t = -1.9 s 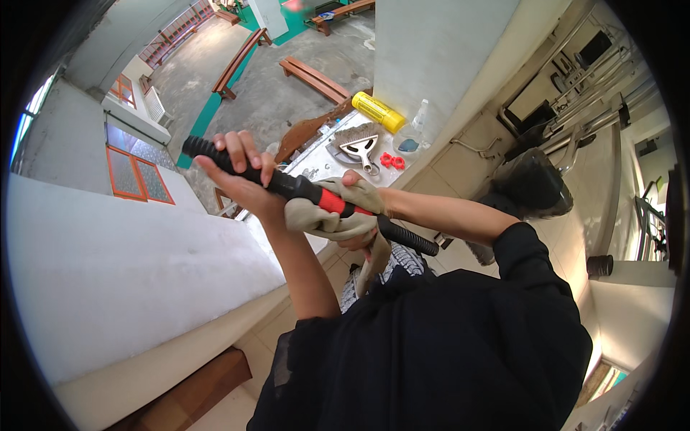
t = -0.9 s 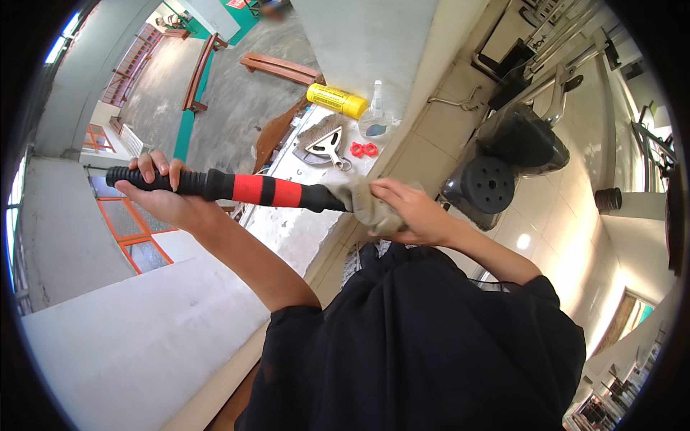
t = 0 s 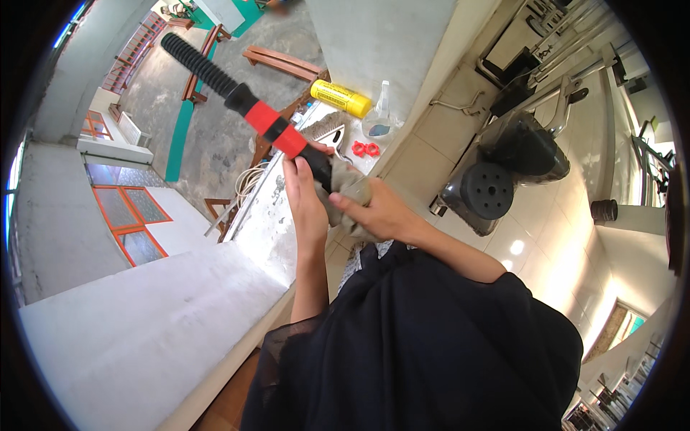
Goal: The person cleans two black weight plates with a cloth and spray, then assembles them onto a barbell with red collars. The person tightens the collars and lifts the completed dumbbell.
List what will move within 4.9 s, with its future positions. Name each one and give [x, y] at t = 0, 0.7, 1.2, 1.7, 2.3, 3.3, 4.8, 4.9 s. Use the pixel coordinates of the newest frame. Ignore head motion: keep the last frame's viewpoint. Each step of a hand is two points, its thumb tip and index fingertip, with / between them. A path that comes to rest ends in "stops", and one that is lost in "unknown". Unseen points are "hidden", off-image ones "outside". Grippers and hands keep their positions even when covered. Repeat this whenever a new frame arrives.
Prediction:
black and red dumbbell bar: [276, 129] [298, 206] [324, 274] [434, 223] [582, 142] [568, 134] [584, 147] [572, 121]
grey-green cloth: [348, 197] [284, 135] [395, 104] [531, 199] [573, 190] [612, 196] [616, 184] [602, 185]
left hand: [286, 157]/[304, 137] [303, 224]/[306, 217] [321, 287]/[328, 268] [454, 228]/[449, 217] [586, 174]/[581, 152] [566, 163]/[565, 142] [590, 173]/[584, 156] [577, 148]/[573, 134]
right hand: [333, 203]/[338, 195] [260, 129]/[303, 63] [405, 79]/[439, 44] [543, 203]/[549, 181] [589, 185]/[584, 175] [642, 207]/[647, 203] [636, 188]/[644, 189] [628, 199]/[636, 198]

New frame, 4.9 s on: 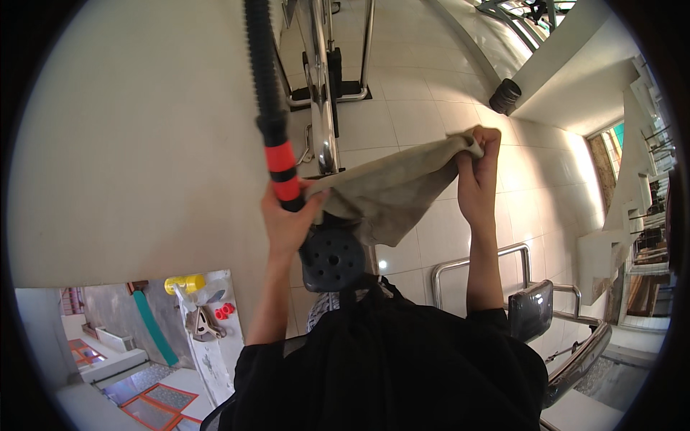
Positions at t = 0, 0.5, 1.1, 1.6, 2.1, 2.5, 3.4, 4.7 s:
black and red dumbbell bar: [284, 175] [229, 117] [227, 170] [264, 301] [282, 335] [272, 383] [265, 408] [270, 395]
grey-green cloth: [394, 191] [327, 163] [326, 169] [328, 180] stops
black weight plate: [332, 259] [332, 259] [332, 259] [333, 258] [339, 256] [333, 260] [253, 343] [229, 360]
left hand: [321, 190]/[302, 182] [263, 132]/[243, 134] [245, 171]/[243, 177] [278, 305]/[273, 309] [292, 341]/[287, 340] [278, 386]/[279, 389] [270, 413]/[269, 411] [278, 401]/[272, 400]
right hand: [459, 151]/[469, 139] [389, 90]/[401, 81] [381, 166]/[387, 158] [342, 281]/[338, 271] [349, 290]/[326, 260] [349, 290]/[324, 254] [263, 371]/[239, 341] [231, 370]/[217, 358]

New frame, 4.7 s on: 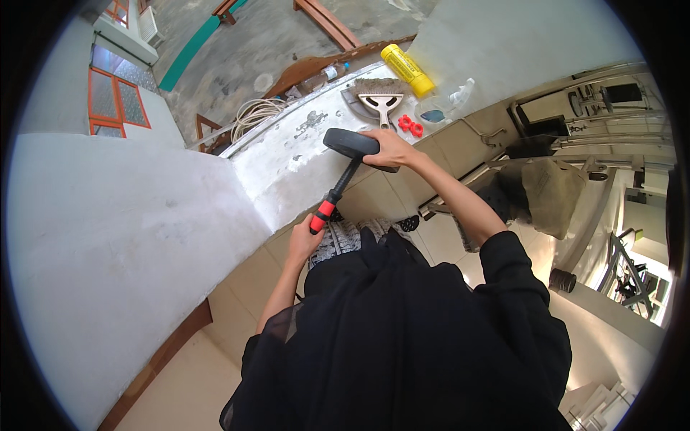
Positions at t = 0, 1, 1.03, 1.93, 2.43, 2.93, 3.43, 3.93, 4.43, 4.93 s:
black and red dumbbell bar: [322, 215] [319, 198] [322, 195] [313, 214] [322, 196] [329, 187] stops
black weight plate: [359, 149] [334, 157] [336, 155] [328, 186] [334, 173] [340, 167] stops
red collar nut: [416, 129] [416, 129] [416, 129] [419, 133] [358, 127] [366, 128] [364, 130] [356, 134] [357, 136] [351, 144]
left hand: [321, 228]/[314, 220] [329, 202]/[319, 200] [329, 201]/[319, 200] [320, 210]/[312, 214] [329, 200]/[319, 196] stops
right hand: [366, 159]/[359, 133] [330, 180]/[340, 153] [335, 174]/[342, 151] [414, 133]/[417, 126] [352, 130]/[353, 123] [367, 126]/[362, 124] [371, 115]/[372, 119] [380, 116]/[381, 118] [375, 116]/[377, 120] [377, 128]/[380, 128]

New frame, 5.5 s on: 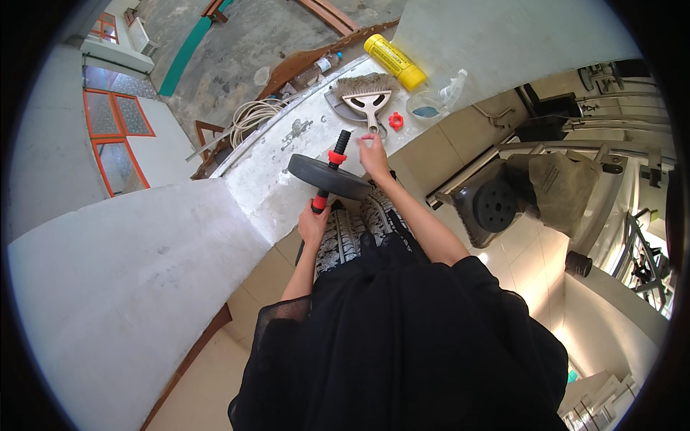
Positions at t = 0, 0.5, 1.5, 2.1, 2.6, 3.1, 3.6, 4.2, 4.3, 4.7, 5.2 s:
red collar nut: [336, 157] [336, 163] [333, 169] [334, 167] [329, 167] [326, 166] [326, 167] [330, 170] [329, 170] [329, 168] [334, 162]
right hand: [354, 139]/[364, 137] [342, 146]/[355, 140] [325, 162]/[342, 144] [335, 170]/[331, 149] [332, 166]/[339, 149] [319, 163]/[345, 154] [331, 172]/[324, 159] [330, 170]/[337, 157] [328, 171]/[343, 154] [325, 167]/[351, 155] [326, 160]/[357, 146]

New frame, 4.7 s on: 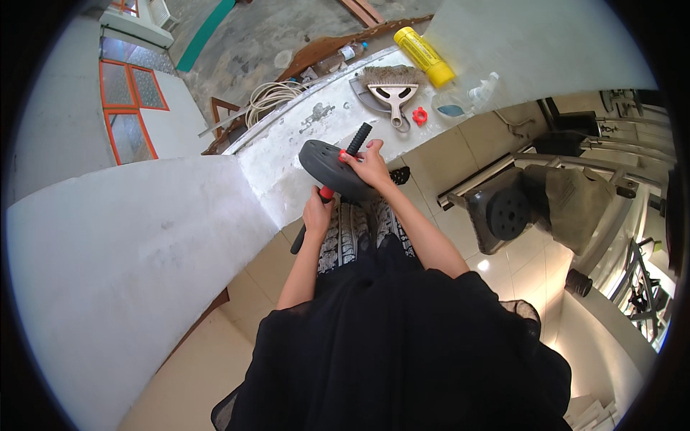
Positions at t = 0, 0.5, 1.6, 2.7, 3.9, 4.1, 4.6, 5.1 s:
black and red dumbbell bar: [328, 191] [332, 191] [363, 187] [332, 164] [293, 165] [294, 168] [313, 170] [324, 178]
black weight plate: [339, 170] [345, 162] [351, 161] [298, 178] [276, 181] [276, 186] [285, 186] [289, 189]
black weight plate: [508, 213] [508, 213] [508, 213] [508, 213] [508, 215] [506, 217] [473, 215] [421, 159]
left hand: [332, 197]/[320, 190] [338, 195]/[323, 188] [352, 213]/[331, 197] [305, 179]/[276, 164] [268, 188]/[250, 174] [270, 192]/[250, 177] [282, 199]/[255, 184] [294, 202]/[270, 181]
right hand: [342, 154]/[370, 145] [344, 147]/[377, 137] [348, 178]/[355, 169] [349, 183]/[347, 168] [473, 221]/[498, 203] [474, 227]/[499, 208] [459, 217]/[475, 200] [431, 164]/[430, 163]

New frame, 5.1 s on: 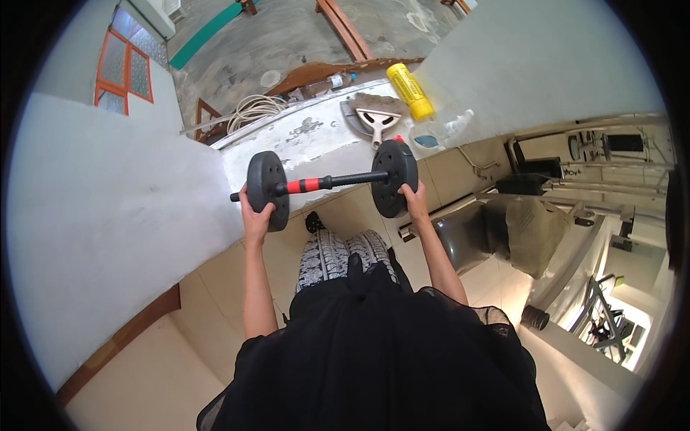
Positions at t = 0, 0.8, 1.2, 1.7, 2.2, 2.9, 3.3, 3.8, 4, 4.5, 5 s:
black weight plate: [395, 178] [368, 172] [332, 164] stops
red collar nut: [399, 139] [399, 139] [399, 139] [399, 139] [403, 151] [374, 149] [376, 147] [372, 144] [373, 144] [372, 146] [375, 150]
left hand: [271, 204]/[250, 181] [286, 203]/[262, 179] [286, 209]/[258, 191] [282, 204]/[253, 189] [275, 206]/[248, 194] [272, 196]/[248, 183] stops
right hand: [402, 184]/[401, 184] [374, 181]/[383, 170] [335, 179]/[348, 160] [387, 159]/[390, 147] [398, 152]/[406, 146] [375, 146]/[370, 147] [373, 145]/[371, 142] [373, 141]/[368, 136] [374, 141]/[369, 134] [371, 141]/[368, 138] [376, 148]/[370, 143]

